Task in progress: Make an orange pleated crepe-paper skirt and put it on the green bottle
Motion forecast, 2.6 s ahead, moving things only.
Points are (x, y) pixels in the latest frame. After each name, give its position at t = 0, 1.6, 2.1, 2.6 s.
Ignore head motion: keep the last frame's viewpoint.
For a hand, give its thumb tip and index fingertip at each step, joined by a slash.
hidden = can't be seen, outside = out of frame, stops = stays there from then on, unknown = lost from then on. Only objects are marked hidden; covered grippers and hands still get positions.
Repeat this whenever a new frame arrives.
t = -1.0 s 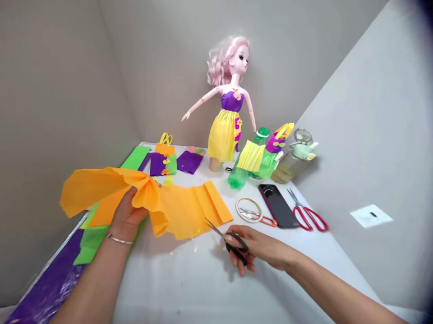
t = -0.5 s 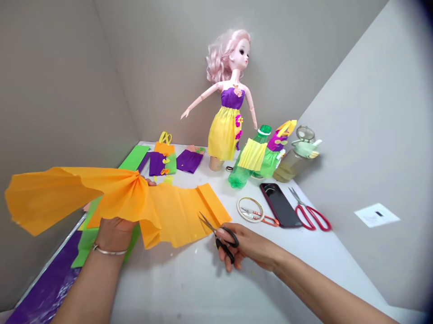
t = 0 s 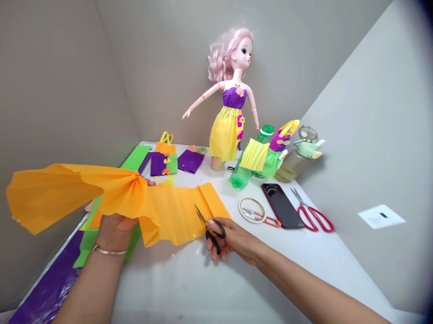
pleated orange crepe-paper sheet: (132, 198) (130, 192) (129, 188) (130, 185)
black-handled scissors: (210, 230) (207, 215) (203, 212) (198, 209)
right hand: (206, 218)/(211, 233) (199, 208)/(208, 218) (199, 203)/(204, 218) (194, 202)/(200, 216)

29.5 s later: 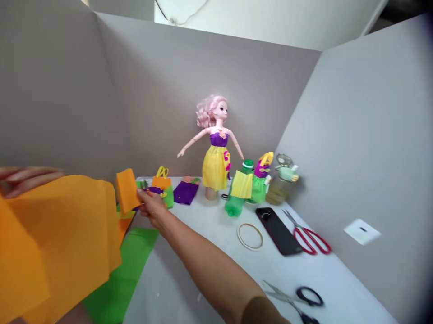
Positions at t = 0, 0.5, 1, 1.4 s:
pleated orange crepe-paper sheet: hidden hidden (214, 287) (224, 296)
folded orange crepe-paper piece: (127, 190) (127, 200) (128, 213) (128, 213)
right hand: (137, 192)/(136, 196) (223, 229)/(221, 229) (239, 229)/(232, 231) (229, 242)/(226, 244)

